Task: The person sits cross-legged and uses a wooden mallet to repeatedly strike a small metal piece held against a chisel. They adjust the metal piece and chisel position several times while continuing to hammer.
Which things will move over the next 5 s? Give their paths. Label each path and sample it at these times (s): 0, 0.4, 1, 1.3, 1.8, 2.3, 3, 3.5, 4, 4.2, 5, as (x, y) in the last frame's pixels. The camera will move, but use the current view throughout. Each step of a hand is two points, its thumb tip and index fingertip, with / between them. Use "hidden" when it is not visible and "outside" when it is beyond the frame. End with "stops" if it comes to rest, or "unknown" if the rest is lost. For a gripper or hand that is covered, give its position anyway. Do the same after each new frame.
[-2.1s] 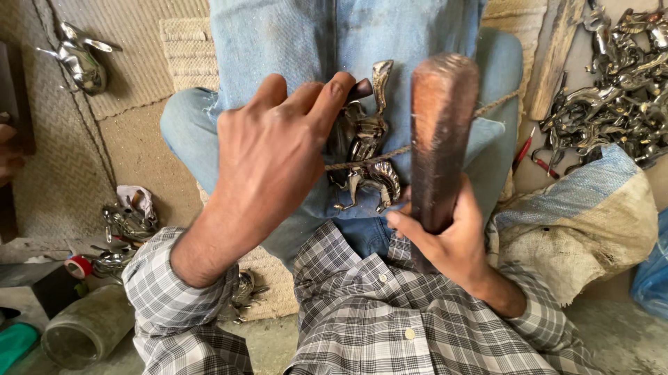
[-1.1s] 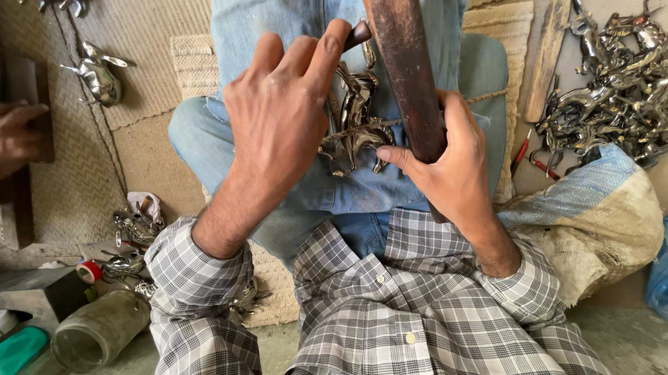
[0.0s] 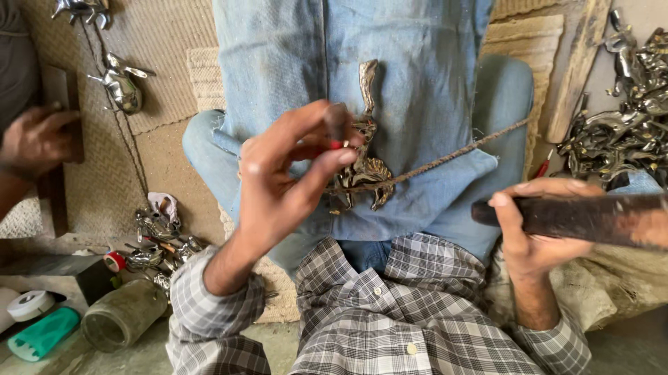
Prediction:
dark wooden mallet: (600, 220) (590, 185) (522, 159) (592, 116) (550, 100) (524, 114) (555, 195) (533, 245) (529, 209) (523, 176) (506, 130)
chisel with red band: (336, 138) (398, 132) (407, 147) (399, 137) (381, 130) (395, 138) (418, 174) (414, 204) (395, 142) (396, 148) (388, 156)
left hand: (352, 149)/(344, 112) (398, 149)/(435, 94) (396, 163)/(438, 118) (391, 145)/(431, 103) (380, 142)/(390, 90) (387, 149)/(415, 103) (386, 170)/(453, 150) (384, 195)/(449, 203) (396, 162)/(429, 112) (393, 165)/(419, 118) (375, 162)/(401, 122)
right hand: (499, 191)/(534, 184) (502, 205)/(546, 178) (522, 194)/(561, 168) (527, 183)/(553, 141) (552, 165)/(577, 132) (526, 173)/(549, 145) (503, 216)/(547, 187) (494, 224)/(525, 213) (495, 212)/(546, 203) (508, 197)/(564, 176) (535, 184)/(544, 144)

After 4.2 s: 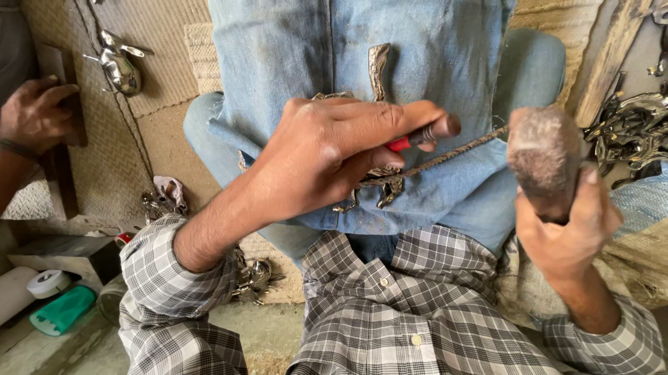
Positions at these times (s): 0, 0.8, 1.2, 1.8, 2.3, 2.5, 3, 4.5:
dark wooden mallet: (545, 167) (530, 116) (483, 109) (610, 54) (587, 50) (625, 63) (632, 98) (552, 194)
chisel with red band: (407, 141) (398, 148) (367, 142) (370, 129) (394, 126) (394, 128) (405, 139) (426, 186)
left hand: (404, 159)/(436, 108) (384, 153)/(414, 111) (379, 148)/(376, 106) (380, 145)/(373, 86) (392, 142)/(410, 83) (392, 142)/(410, 84) (381, 144)/(429, 99) (382, 175)/(472, 179)
right hand: (526, 187)/(594, 169) (559, 176)/(574, 134) (569, 150)/(569, 82) (557, 113)/(570, 96) (558, 138)/(576, 45) (559, 141)/(574, 131) (550, 159)/(574, 157) (518, 218)/(596, 195)

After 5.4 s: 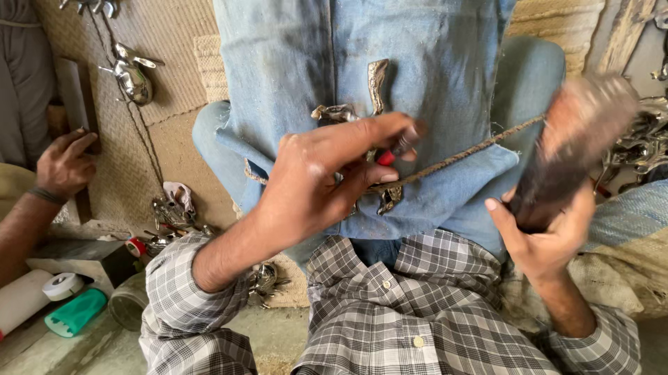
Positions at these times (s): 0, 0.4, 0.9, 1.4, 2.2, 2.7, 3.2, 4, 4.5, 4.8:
dark wooden mallet: (569, 156) (620, 202) (633, 168) (502, 109) (408, 124) (450, 129) (481, 87) (562, 128) (507, 171) (567, 132)
chisel with red band: (391, 154) (410, 166) (390, 162) (378, 159) (340, 180) (357, 173) (375, 164) (411, 166) (421, 183) (336, 155)
left hand: (395, 172)/(409, 123) (386, 179)/(434, 132) (377, 169)/(407, 137) (380, 167)/(386, 124) (349, 182)/(326, 169) (364, 172)/(340, 161) (378, 170)/(373, 147) (396, 174)/(431, 141) (386, 182)/(432, 164) (354, 156)/(325, 134)
right hand: (499, 206)/(562, 178) (539, 208)/(607, 181) (571, 184)/(587, 182) (555, 169)/(566, 170) (569, 145)/(518, 142) (582, 135)/(524, 124) (556, 150)/(524, 110) (556, 195)/(569, 143) (532, 203)/(582, 171) (533, 186)/(607, 126)

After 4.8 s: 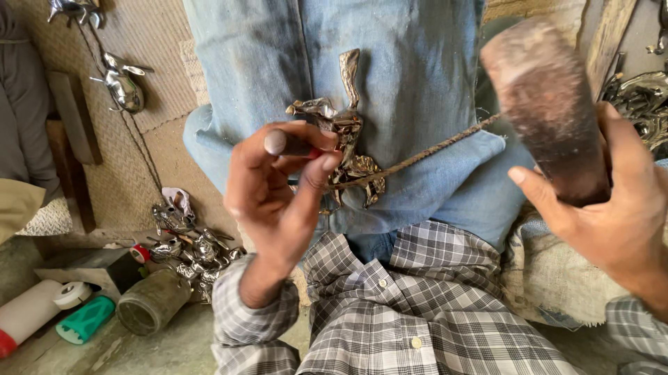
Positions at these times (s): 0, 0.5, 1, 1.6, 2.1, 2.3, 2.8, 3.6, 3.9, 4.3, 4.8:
dark wooden mallet: (551, 115) (437, 108) (391, 98) (450, 97) (543, 59) (428, 64) (431, 94) (542, 70) (515, 98) (522, 137) (566, 155)
chisel with red band: (307, 151) (317, 151) (324, 148) (335, 143) (339, 151) (337, 153) (328, 147) (373, 133) (400, 135) (405, 148) (414, 164)
left hand: (327, 151)/(291, 130) (329, 156)/(284, 135) (335, 162)/(320, 156) (350, 145)/(332, 111) (348, 154)/(347, 128) (347, 156)/(338, 133) (340, 148)/(313, 106) (374, 141)/(383, 97) (385, 145)/(420, 98) (399, 163)/(429, 121) (373, 175)/(438, 147)
right hand: (521, 174)/(590, 106) (541, 140)/(508, 96) (513, 139)/(473, 110) (537, 131)/(510, 72) (530, 125)/(508, 91) (545, 108)/(475, 88) (536, 99)/(472, 49) (531, 145)/(543, 118) (501, 185)/(519, 100) (485, 205)/(530, 130) (481, 208)/(516, 178)

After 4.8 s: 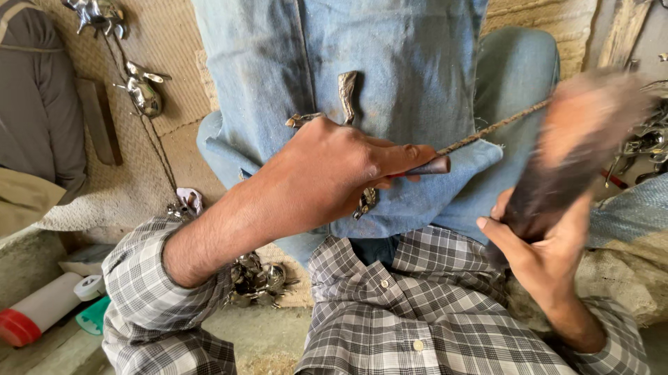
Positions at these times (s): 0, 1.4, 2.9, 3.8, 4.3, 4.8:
dark wooden mallet: (569, 161) (447, 127) (630, 225) (623, 332) (530, 244) (544, 172)
chisel with red band: (412, 169) (326, 207) (406, 190) (408, 206) (401, 204) (356, 146)
shiny metal horse figurine: (365, 196) (326, 164) (300, 144) stops
left hand: (374, 179)/(436, 152) (330, 212)/(317, 188) (393, 198)/(442, 174) (388, 206)/(447, 205) (378, 202)/(440, 203) (368, 162)/(365, 110)
right hand: (484, 214)/(518, 184) (385, 199)/(424, 154) (516, 224)/(559, 216) (542, 268)/(578, 267) (522, 237)/(564, 249) (518, 214)/(574, 192)

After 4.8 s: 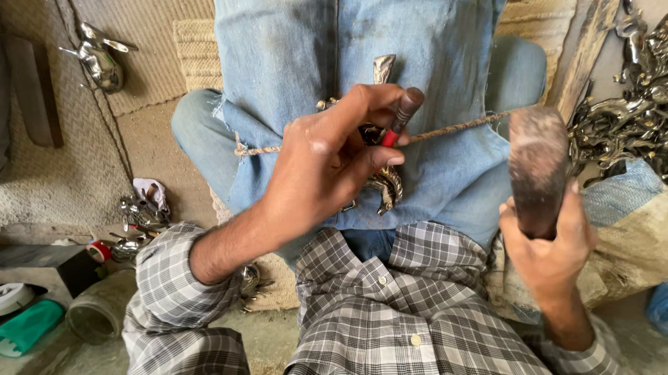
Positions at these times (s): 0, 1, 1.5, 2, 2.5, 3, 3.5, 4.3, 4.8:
dark wooden mallet: (539, 172) (618, 107) (642, 239) (602, 223) (598, 284) (530, 228) (577, 229) (596, 251) (550, 184)
chisel with red band: (394, 132) (411, 149) (420, 169) (432, 192) (430, 208) (440, 203) (437, 202) (437, 200) (399, 153)
left hand: (401, 151)/(413, 94) (402, 165)/(427, 120) (407, 181)/(448, 141) (396, 182)/(474, 180) (406, 208)/(471, 208) (424, 197)/(487, 208) (417, 202)/(479, 198) (388, 184)/(473, 192) (410, 168)/(422, 125)
right hand: (509, 211)/(572, 189) (575, 194)/(579, 166) (604, 225)/(624, 228) (526, 222)/(590, 211) (512, 234)/(559, 231) (500, 230)/(558, 240) (518, 228)/(599, 239) (525, 232)/(637, 234) (534, 215)/(591, 197)

